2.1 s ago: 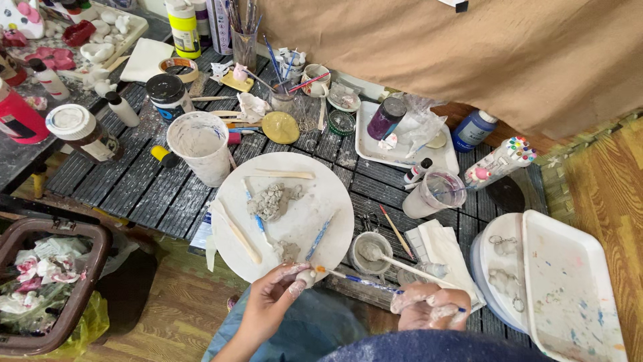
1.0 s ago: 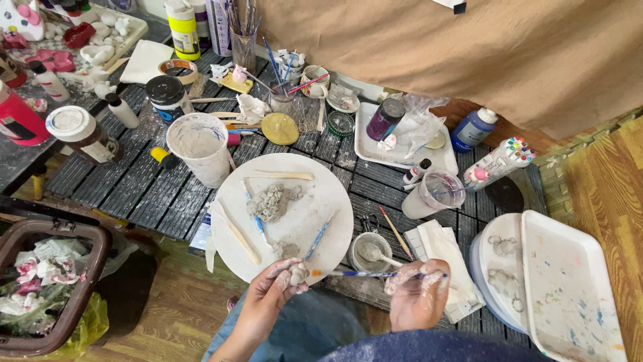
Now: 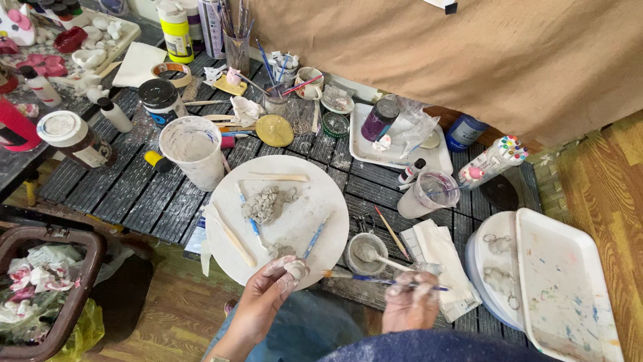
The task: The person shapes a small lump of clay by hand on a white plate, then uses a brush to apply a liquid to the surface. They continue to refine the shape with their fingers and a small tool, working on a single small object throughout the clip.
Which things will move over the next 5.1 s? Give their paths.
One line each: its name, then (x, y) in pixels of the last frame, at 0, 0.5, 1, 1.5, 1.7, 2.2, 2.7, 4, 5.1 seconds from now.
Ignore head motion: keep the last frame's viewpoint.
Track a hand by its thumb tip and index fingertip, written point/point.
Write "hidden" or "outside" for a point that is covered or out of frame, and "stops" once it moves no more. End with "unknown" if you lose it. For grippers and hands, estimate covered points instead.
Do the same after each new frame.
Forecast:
small grey clay figure: (295, 269) (299, 278) (296, 269) (287, 268) (288, 269) (292, 270) (282, 266) (283, 273) (291, 275)
blue-handled paintbrush: (386, 281) (375, 290) (374, 289) (362, 288) (360, 288) (361, 291) (388, 266) (360, 287) (330, 259)
left hand: (287, 278)/(293, 259) (294, 290)/(291, 269) (286, 279)/(293, 257) (287, 280)/(277, 250) (288, 280)/(280, 249) (284, 274)/(289, 253) (283, 279)/(277, 248) (285, 285)/(263, 248) (292, 290)/(266, 246)
right hand: (428, 286)/(417, 280) (414, 290)/(413, 283) (411, 297)/(412, 289) (397, 297)/(396, 287) (393, 296)/(394, 284) (389, 300)/(391, 292) (414, 286)/(416, 279) (400, 288)/(401, 277) (305, 294)/(303, 273)

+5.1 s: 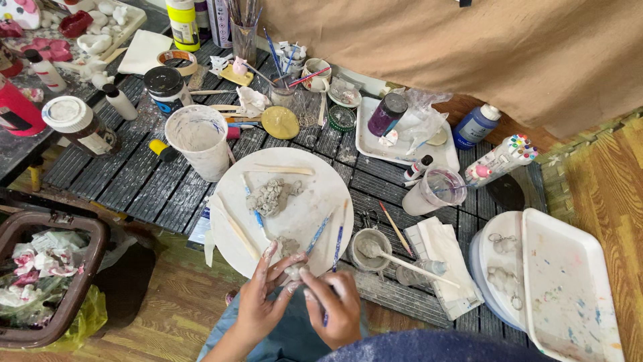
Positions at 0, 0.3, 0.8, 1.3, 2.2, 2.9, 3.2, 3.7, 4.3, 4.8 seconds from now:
small grey clay figure: (295, 271) (295, 273) (298, 276) (295, 276) (303, 278) (321, 276) (320, 276) (319, 280) (317, 279) (309, 281)
blue-handled paintbrush: (336, 256) (335, 257) (348, 252) (341, 257) (345, 255) (340, 258) (338, 257) (336, 259) (335, 258) (331, 259)
left hand: (296, 286)/(272, 242) (297, 285)/(274, 243) (299, 289)/(279, 250) (301, 287)/(274, 255) (300, 290)/(290, 251) (310, 303)/(303, 278) (308, 300)/(305, 278) (302, 291)/(299, 279) (298, 290)/(293, 284) (307, 301)/(301, 266)
right hand: (310, 290)/(308, 270) (308, 293)/(306, 270) (321, 286)/(318, 271) (312, 288)/(313, 269) (304, 287)/(314, 268) (321, 286)/(326, 264) (320, 287)/(325, 264) (316, 288)/(323, 266) (316, 288)/(323, 266) (310, 290)/(317, 267)

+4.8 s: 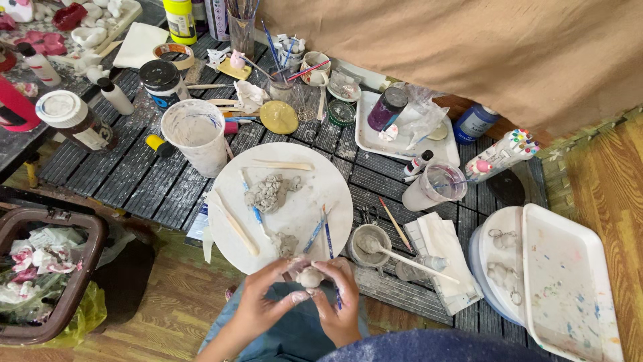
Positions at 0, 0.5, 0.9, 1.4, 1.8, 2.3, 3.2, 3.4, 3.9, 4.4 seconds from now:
small grey clay figure: (308, 277) (277, 271) (226, 252) (233, 259) (248, 263) (274, 262) (255, 231) (259, 226) (290, 166) (238, 211)
blue-handled paintbrush: (331, 255) (306, 261) (334, 207) (314, 217) (334, 150) stops
round white plate: (280, 211) (280, 211) (280, 211) (280, 211) (280, 211) (280, 211) (288, 215) (295, 212) (308, 152) (309, 153)
left hand: (306, 297)/(300, 262) (272, 284)/(276, 259) (230, 262)/(224, 235) (240, 270)/(232, 248) (255, 274)/(247, 249) (278, 272)/(272, 250) (266, 237)/(256, 221) (269, 233)/(259, 214) (300, 173)/(289, 156) (248, 216)/(239, 204)
right hand: (309, 285)/(316, 263) (291, 293)/(291, 255) (330, 244)/(311, 222) (321, 236)/(314, 223) (345, 278)/(344, 268) (368, 254)/(376, 246) (324, 266)/(338, 266) (324, 264)/(337, 264) (323, 226)/(331, 214) (273, 217)/(269, 205)

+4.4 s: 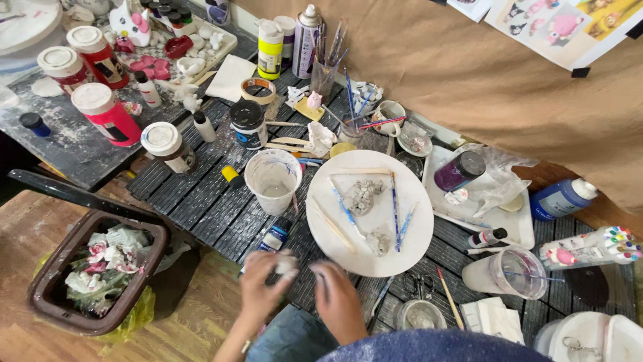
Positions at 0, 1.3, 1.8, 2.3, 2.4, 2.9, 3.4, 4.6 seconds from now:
small grey clay figure: (285, 265) (278, 265) (334, 317) (357, 353) (353, 359) (345, 354) (346, 346) outside
metal tweezers: (323, 287) (297, 260) (381, 301) (395, 344) (393, 348) outside outside outside
left hand: (295, 272)/(288, 259) (283, 275)/(271, 259) (339, 333)/(332, 310) outside/(355, 338) outside/(358, 346) outside/(345, 342) (341, 361)/(343, 334) outside
right hand: (319, 278)/(317, 265) (304, 274)/(308, 262) (356, 318)/(347, 309) (369, 358)/(369, 351) (364, 361)/(369, 357) outside outside outside

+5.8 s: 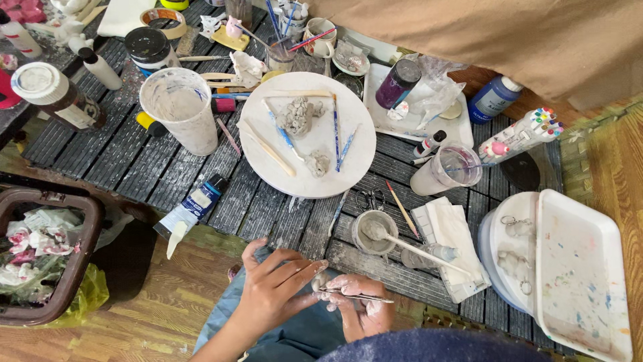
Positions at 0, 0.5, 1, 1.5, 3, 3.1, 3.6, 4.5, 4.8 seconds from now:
small grey clay figure: (320, 283) (319, 282) (319, 282) (320, 280) (284, 257) (283, 257) (280, 255) (288, 257) (302, 268)
metal tweezers: (356, 296) (356, 295) (355, 295) (356, 293) (363, 274) (363, 273) (344, 251) (307, 229) (307, 229)
left hand: (319, 296)/(321, 265) (317, 294)/(321, 264) (318, 294)/(321, 264) (318, 293)/(321, 262) (293, 268)/(283, 244) (292, 268)/(282, 244) (289, 266)/(279, 243) (298, 275)/(288, 245) (307, 286)/(305, 251)
right hand: (337, 293)/(351, 285) (339, 291)/(351, 284) (337, 293)/(350, 286) (338, 292)/(350, 284) (368, 275)/(364, 267) (367, 275)/(364, 265) (337, 253)/(337, 247) (312, 247)/(306, 234) (313, 270)/(303, 253)

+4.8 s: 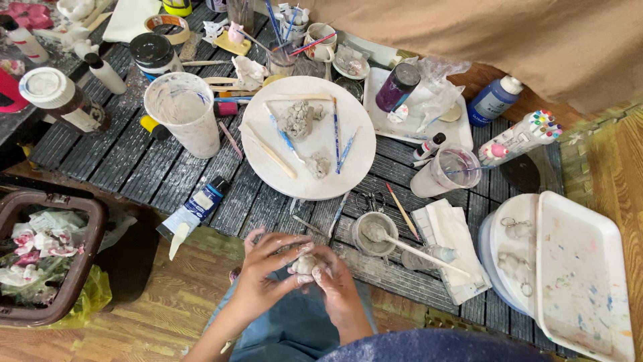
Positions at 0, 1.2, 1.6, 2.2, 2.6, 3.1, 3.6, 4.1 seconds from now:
left hand: (310, 282)/(309, 248) (294, 273)/(297, 255) (296, 268)/(294, 256) (301, 272)/(299, 256) (290, 258)/(294, 256) (300, 269)/(300, 254) (271, 251)/(293, 244) (301, 279)/(302, 269)
right hand: (317, 267)/(306, 250) (319, 267)/(317, 255) (318, 269)/(318, 257) (321, 268)/(319, 258) (317, 270)/(317, 260) (320, 268)/(319, 259) stops

